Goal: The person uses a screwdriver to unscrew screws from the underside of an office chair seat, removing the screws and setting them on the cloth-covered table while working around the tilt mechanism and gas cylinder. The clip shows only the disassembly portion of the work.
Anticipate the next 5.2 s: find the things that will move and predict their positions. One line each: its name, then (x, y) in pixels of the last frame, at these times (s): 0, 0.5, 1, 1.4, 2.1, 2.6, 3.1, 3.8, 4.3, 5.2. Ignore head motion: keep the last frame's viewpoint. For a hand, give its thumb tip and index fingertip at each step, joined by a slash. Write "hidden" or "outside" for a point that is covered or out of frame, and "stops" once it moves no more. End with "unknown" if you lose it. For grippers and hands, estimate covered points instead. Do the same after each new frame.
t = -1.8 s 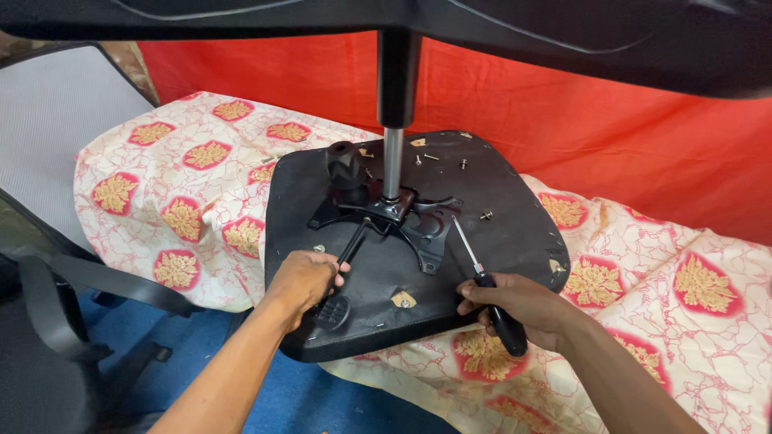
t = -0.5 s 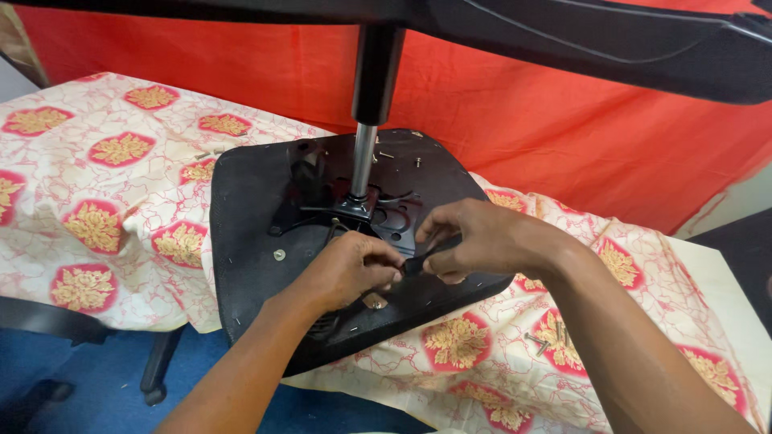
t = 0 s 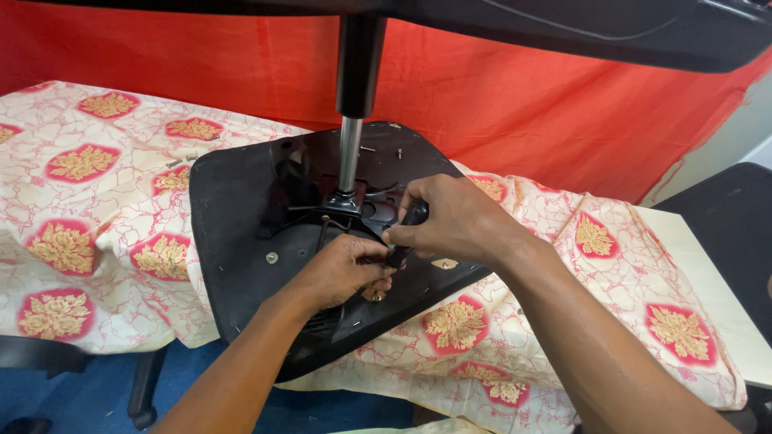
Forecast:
black-handled screwdriver: (399, 248) (395, 248) (398, 246) (396, 249) (398, 250) (399, 252) (395, 247) (381, 249) (382, 248) (388, 246)
silver screw: hidden (375, 298) (379, 299) (377, 299) (381, 300) (393, 314) (391, 304) (379, 313) (380, 312) (386, 304)
left hand: (394, 268)/(403, 270) (393, 272)/(402, 270) (394, 271)/(400, 272) (389, 270)/(398, 269) (391, 271)/(396, 274) (395, 263)/(404, 239) (390, 269)/(387, 245) (397, 245)/(401, 226) (394, 241)/(400, 226) (397, 244)/(388, 230)
right hand: (388, 236)/(408, 230) (384, 233)/(407, 226) (390, 235)/(407, 226) (391, 238)/(408, 230) (397, 241)/(412, 229) (394, 257)/(396, 215) (391, 245)/(391, 223) (377, 229)/(373, 199) (378, 218)/(377, 202) (376, 219)/(378, 200)

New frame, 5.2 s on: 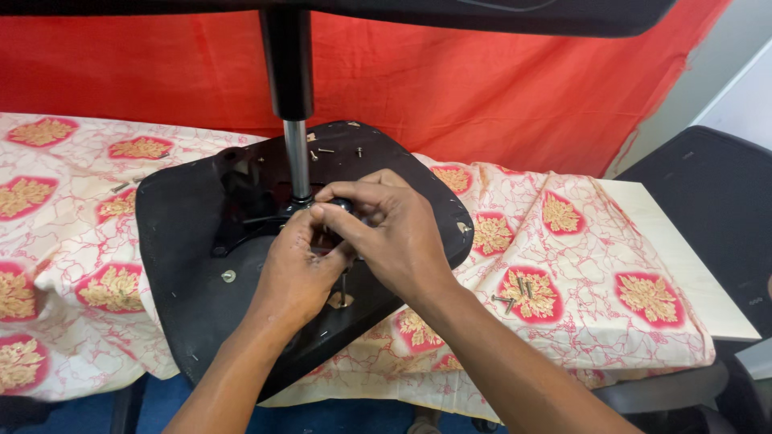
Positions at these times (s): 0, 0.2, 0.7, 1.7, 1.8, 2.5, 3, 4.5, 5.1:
black-handled screwdriver: (341, 244) (342, 237) (341, 236) (331, 238) (326, 244) (324, 243) (320, 245) (334, 241) (335, 242)
left hand: (352, 240)/(342, 227) (353, 241)/(355, 213) (346, 241)/(354, 223) (332, 241)/(341, 214) (332, 243)/(336, 219) (335, 245)/(337, 223) (332, 248)/(333, 223) (332, 243)/(333, 222) (337, 247)/(341, 219)
right hand: (323, 217)/(324, 197) (332, 207)/(335, 184) (337, 212)/(338, 186) (322, 212)/(316, 186) (309, 223)/(306, 197) (305, 214)/(307, 186) (302, 226)/(304, 196) (327, 216)/(324, 191) (320, 224)/(327, 192)

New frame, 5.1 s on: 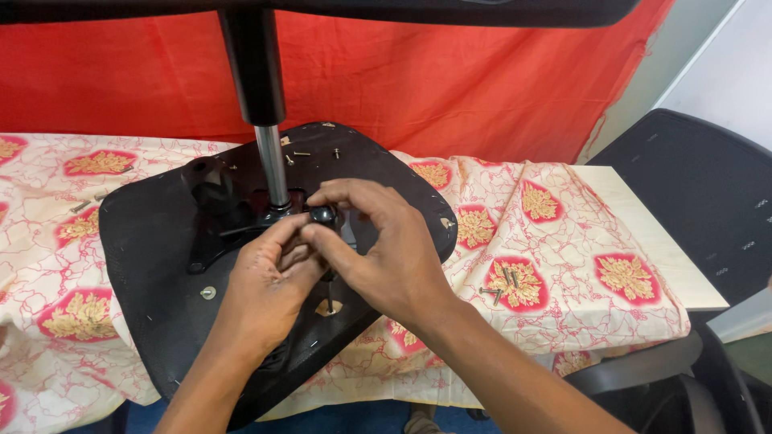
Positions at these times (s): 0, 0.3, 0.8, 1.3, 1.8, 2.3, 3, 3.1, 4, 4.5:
left hand: (327, 256)/(329, 226) (333, 246)/(328, 227) (332, 258)/(330, 230) (333, 260)/(331, 232) (341, 258)/(347, 235) (346, 244)/(338, 231) (339, 249)/(332, 226) (328, 256)/(329, 230) (339, 248)/(328, 238) (334, 257)/(332, 246)
right hand: (309, 234)/(314, 200) (303, 237)/(292, 205) (296, 236)/(296, 208) (302, 235)/(301, 213) (321, 233)/(302, 218) (318, 225)/(314, 202) (314, 239)/(310, 204) (321, 239)/(312, 204) (314, 221)/(316, 196) (311, 234)/(318, 196)

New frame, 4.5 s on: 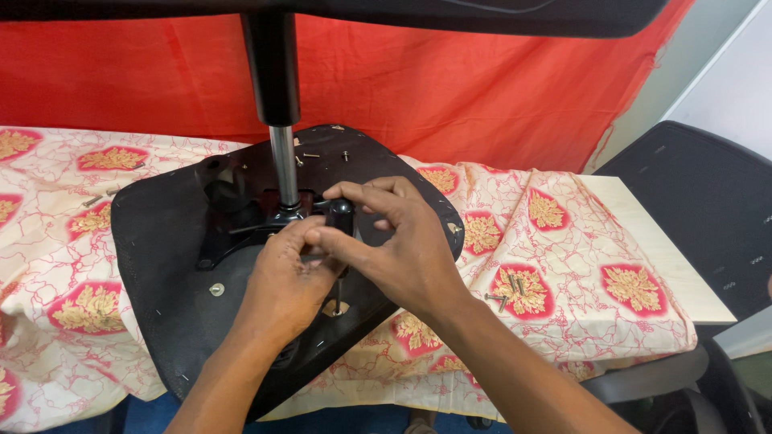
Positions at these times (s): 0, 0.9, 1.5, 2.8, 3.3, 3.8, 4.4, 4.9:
black-handled screwdriver: (340, 244) (327, 252) (316, 250) (344, 247) (336, 254) (340, 255) (329, 256) (341, 248)
left hand: (343, 256)/(341, 245) (342, 252)/(334, 225) (327, 249)/(328, 217) (354, 242)/(347, 245) (348, 254)/(347, 236) (346, 272)/(339, 262) (343, 260)/(334, 242) (359, 269)/(364, 253)
right hand: (323, 232)/(332, 195) (311, 231)/(307, 199) (304, 234)/(297, 197) (331, 223)/(331, 200) (322, 235)/(314, 213) (323, 238)/(319, 216) (319, 234)/(303, 223) (334, 237)/(313, 230)

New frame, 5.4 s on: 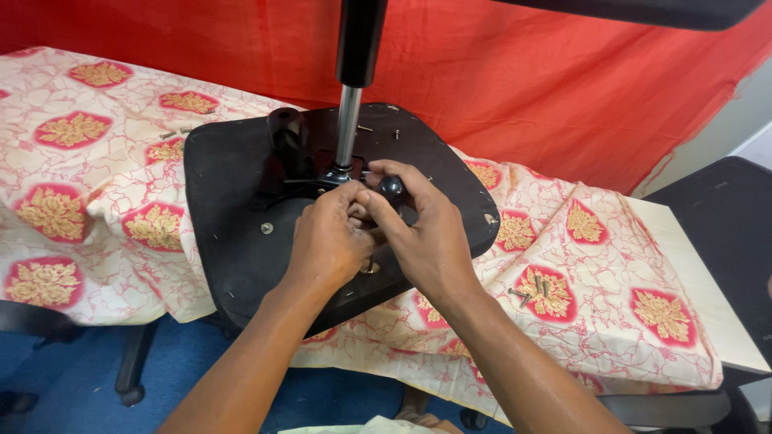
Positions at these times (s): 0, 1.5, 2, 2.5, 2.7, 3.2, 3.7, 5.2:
silver screw: (370, 269) (386, 264) (391, 260) (395, 263) (387, 265) (393, 265) (399, 264) (392, 270)
left hand: (393, 225)/(375, 209) (392, 208)/(375, 189) (384, 206)/(376, 181) (374, 197)/(359, 172) (377, 205)/(339, 194) (405, 198)/(372, 183) (405, 199)/(399, 179) (396, 200)/(382, 182)
right hand: (364, 195)/(378, 168) (359, 251)/(359, 226) (367, 244)/(365, 218) (365, 239)/(363, 209) (361, 239)/(371, 216) (375, 235)/(382, 204) (377, 228)/(387, 199) (371, 238)/(379, 203)

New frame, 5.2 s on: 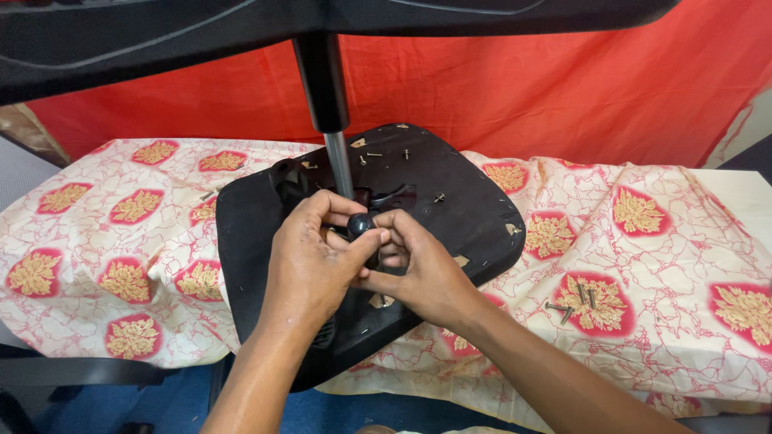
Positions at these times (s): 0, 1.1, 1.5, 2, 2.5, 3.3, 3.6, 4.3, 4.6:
left hand: (375, 234)/(362, 217) (373, 241)/(372, 200) (376, 236)/(347, 223) (375, 239)/(350, 221) (382, 233)/(360, 212) (380, 239)/(369, 225) (377, 239)/(383, 211) (385, 238)/(373, 219) (381, 239)/(389, 208)
right hand: (360, 272)/(366, 236) (362, 265)/(369, 232) (359, 266)/(365, 235) (357, 270)/(362, 240) (364, 263)/(370, 235) (367, 277)/(363, 244) (369, 265)/(373, 235) (372, 267)/(370, 238) (373, 255)/(374, 227)

